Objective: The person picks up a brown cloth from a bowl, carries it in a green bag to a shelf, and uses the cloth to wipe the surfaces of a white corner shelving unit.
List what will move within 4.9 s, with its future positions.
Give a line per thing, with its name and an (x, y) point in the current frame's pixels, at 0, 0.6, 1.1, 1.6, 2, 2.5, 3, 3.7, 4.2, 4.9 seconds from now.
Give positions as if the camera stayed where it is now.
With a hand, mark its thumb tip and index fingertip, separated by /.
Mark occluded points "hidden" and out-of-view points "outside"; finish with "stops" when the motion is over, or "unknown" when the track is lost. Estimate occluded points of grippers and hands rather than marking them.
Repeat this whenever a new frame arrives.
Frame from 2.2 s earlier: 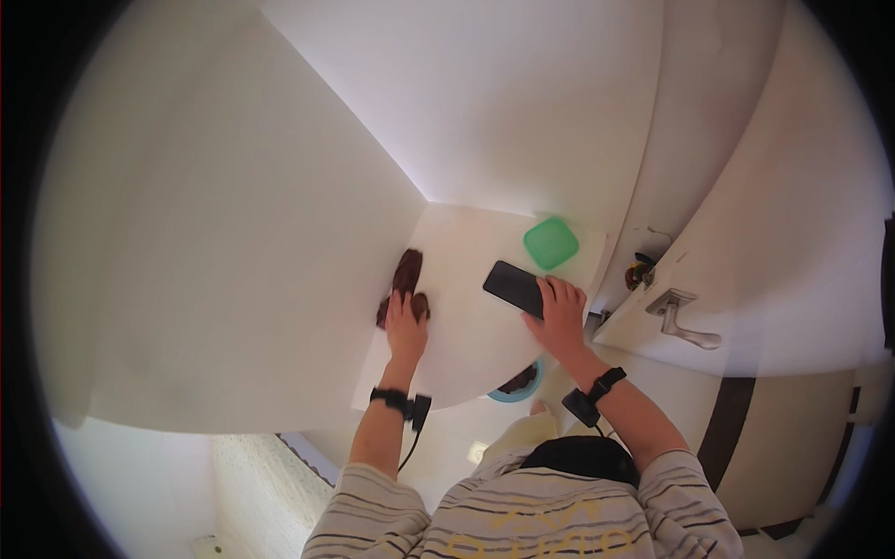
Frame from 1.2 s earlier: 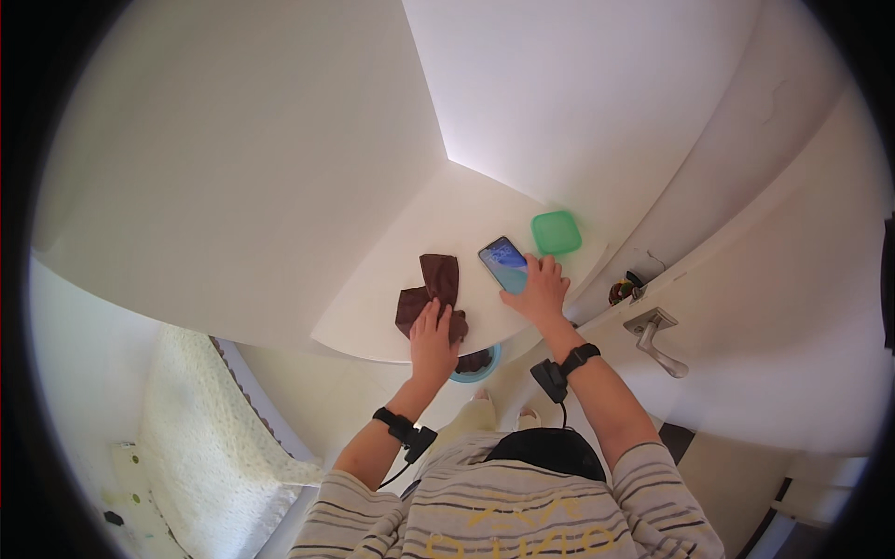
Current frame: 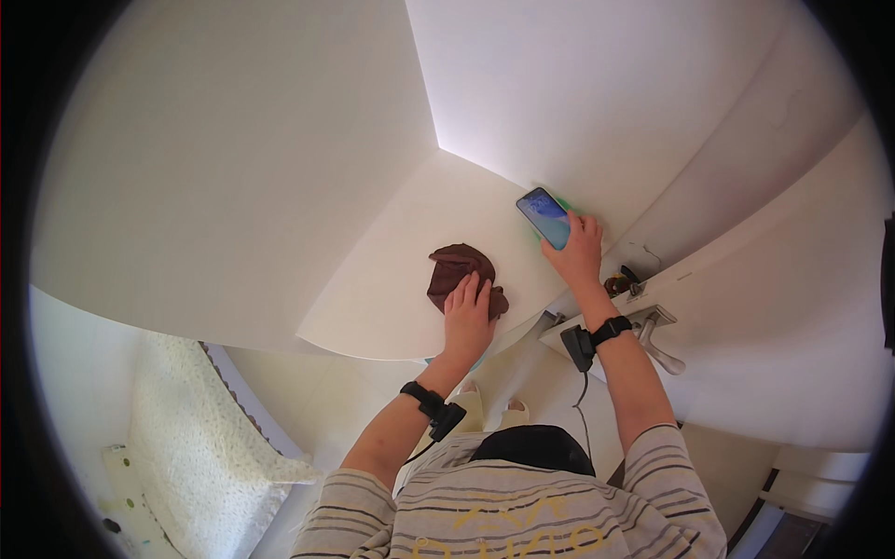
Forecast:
brown cloth: hidden (485, 264) (534, 264) (460, 223) (377, 240) (501, 280) (476, 275) (399, 213) (338, 251) (401, 300)
black smartphone: (547, 219) (528, 203) stops
green plastic container: (551, 221) (527, 201) stops
right hand: (548, 244)/(570, 216) (531, 225)/(553, 197) (578, 264)/(580, 253) (520, 278)/(520, 273) (522, 280)/(521, 274) (549, 274)/(549, 265) (531, 275)/(530, 273) (521, 279)/(524, 276) stops

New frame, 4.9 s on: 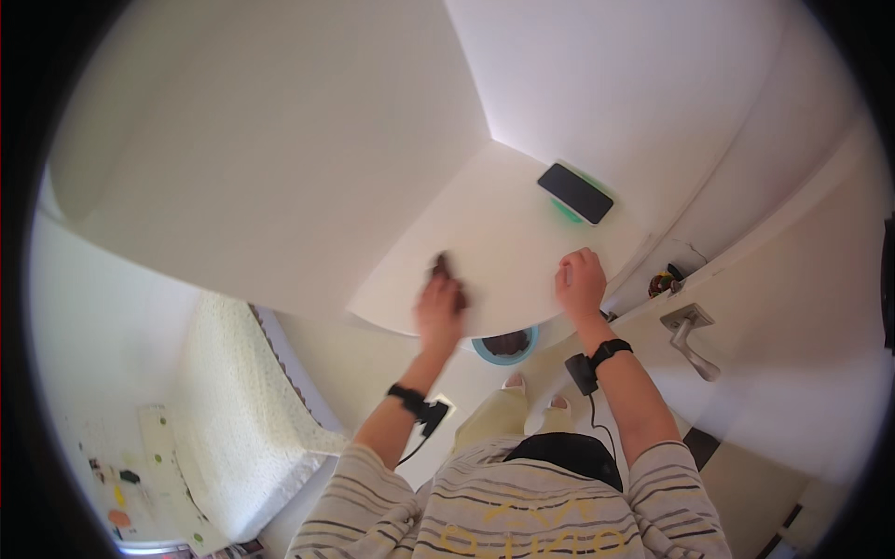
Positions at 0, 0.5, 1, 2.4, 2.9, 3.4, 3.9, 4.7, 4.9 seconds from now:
brown cloth: (447, 282) (538, 298) (453, 275) (592, 257) (489, 218) (385, 293) (551, 283) (469, 323) (493, 321)
left hand: (456, 307)/(452, 284) (533, 323)/(540, 300) (464, 305)/(460, 275) (598, 282)/(605, 256) (500, 238)/(494, 216) (403, 311)/(390, 291) (542, 319)/(524, 268) (432, 331)/(428, 306) (392, 327)/(398, 303)
right hand: (565, 270)/(566, 267) (600, 270)/(600, 256) (587, 256)/(596, 248) (586, 222)/(614, 200) (546, 280)/(552, 251) (517, 271)/(524, 244) (558, 290)/(557, 263) (471, 336)/(462, 313) (507, 309)/(510, 299)

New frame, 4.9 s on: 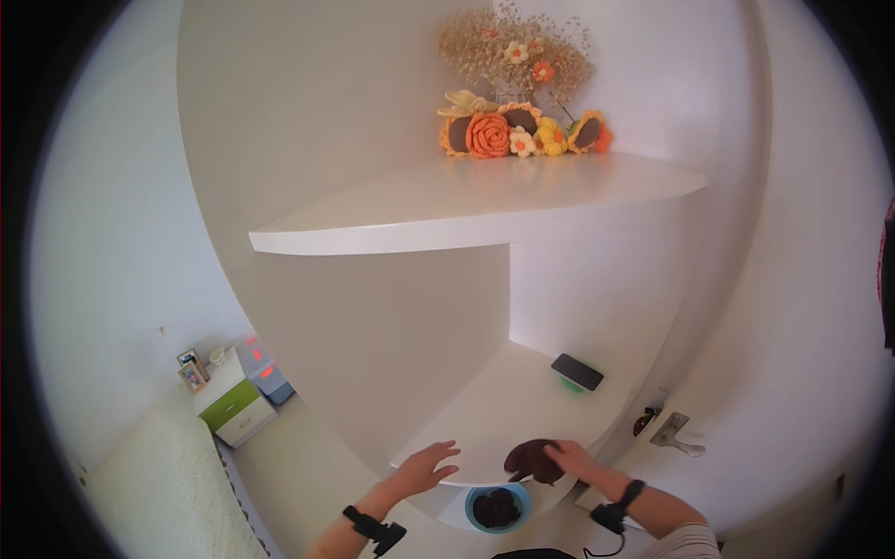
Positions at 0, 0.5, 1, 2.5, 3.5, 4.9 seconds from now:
brown cloth: (533, 461) (745, 132) (506, 170) (505, 420) (477, 445) (477, 445)
left hand: (454, 468)/(456, 451) (411, 228)/(389, 152) (335, 192)/(341, 174) (509, 428)/(504, 407) outside (513, 531)/(511, 531)
right hand: (542, 451)/(539, 448) (757, 108)/(735, 100) (495, 172)/(495, 171) (512, 437)/(511, 416) outside (632, 509)/(630, 508)

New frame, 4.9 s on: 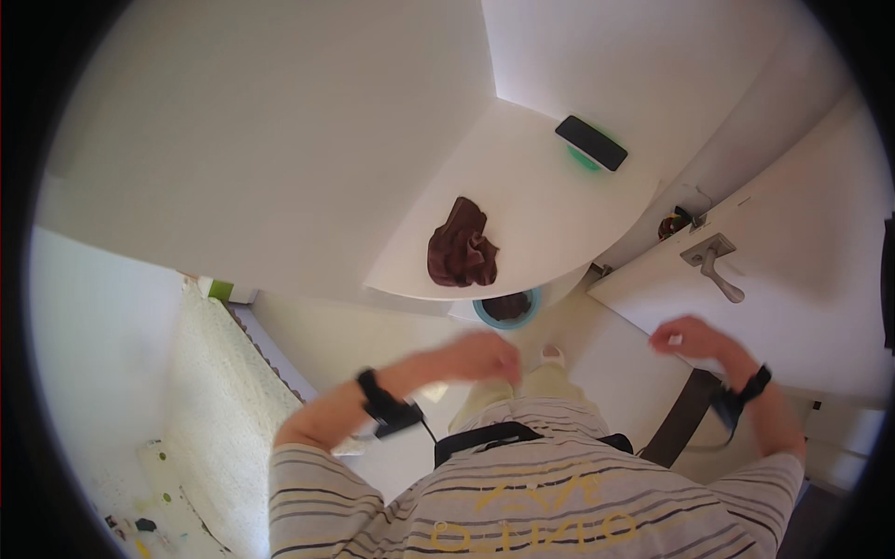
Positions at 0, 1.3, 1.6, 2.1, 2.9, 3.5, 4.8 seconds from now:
brown cloth: (461, 246) (576, 228) (522, 236) (497, 217) (454, 259) (576, 220) (465, 215)
left hand: (511, 373)/(509, 370) (407, 222)/(406, 220) (411, 245)/(413, 235) (413, 247)/(414, 239) (419, 196)/(407, 215) (423, 261)/(419, 241) (421, 267)/(409, 243)
right hand: (653, 353)/(650, 347) (583, 252)/(569, 220) (509, 263)/(508, 224) (487, 242)/(483, 210) (451, 287)/(435, 256) (557, 244)/(565, 213) (461, 244)/(449, 214)

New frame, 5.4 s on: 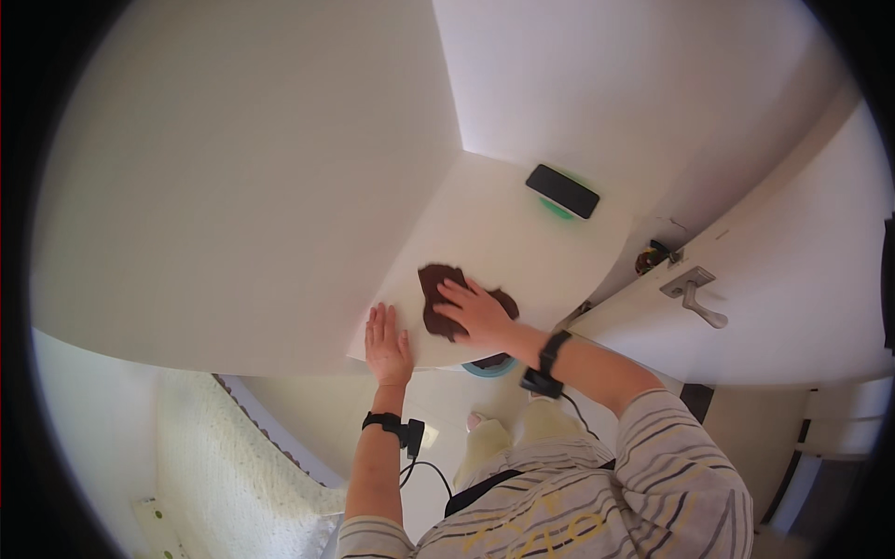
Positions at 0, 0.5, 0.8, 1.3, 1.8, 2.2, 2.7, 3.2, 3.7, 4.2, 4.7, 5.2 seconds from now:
brown cloth: (459, 302) (573, 261) (473, 327) (391, 343) (132, 159) (302, 336) hidden hidden hidden hidden hidden hidden
left hand: (403, 333)/(392, 309) (408, 326)/(394, 303) (410, 323)/(395, 299) (391, 374)/(374, 348) (310, 405)/(283, 380) (323, 402)/(295, 375) unknown
right hand: (455, 336)/(438, 308) (565, 290)/(566, 259) (469, 359)/(452, 331) (395, 358)/(375, 347) (134, 190)/(121, 116) (320, 353)/(295, 335) unknown

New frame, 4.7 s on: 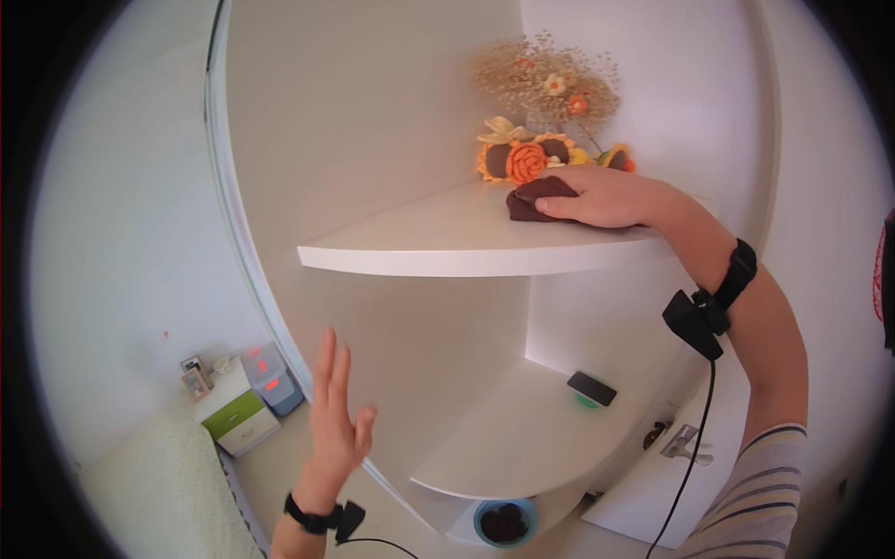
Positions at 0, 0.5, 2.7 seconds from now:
brown cloth: (548, 201) (536, 248) (210, 339)
left hand: (375, 403)/(342, 346) (355, 449)/(333, 410) (208, 352)/(196, 308)
right hand: (539, 204)/(541, 200) (562, 262)/(525, 220) (103, 224)/(161, 160)

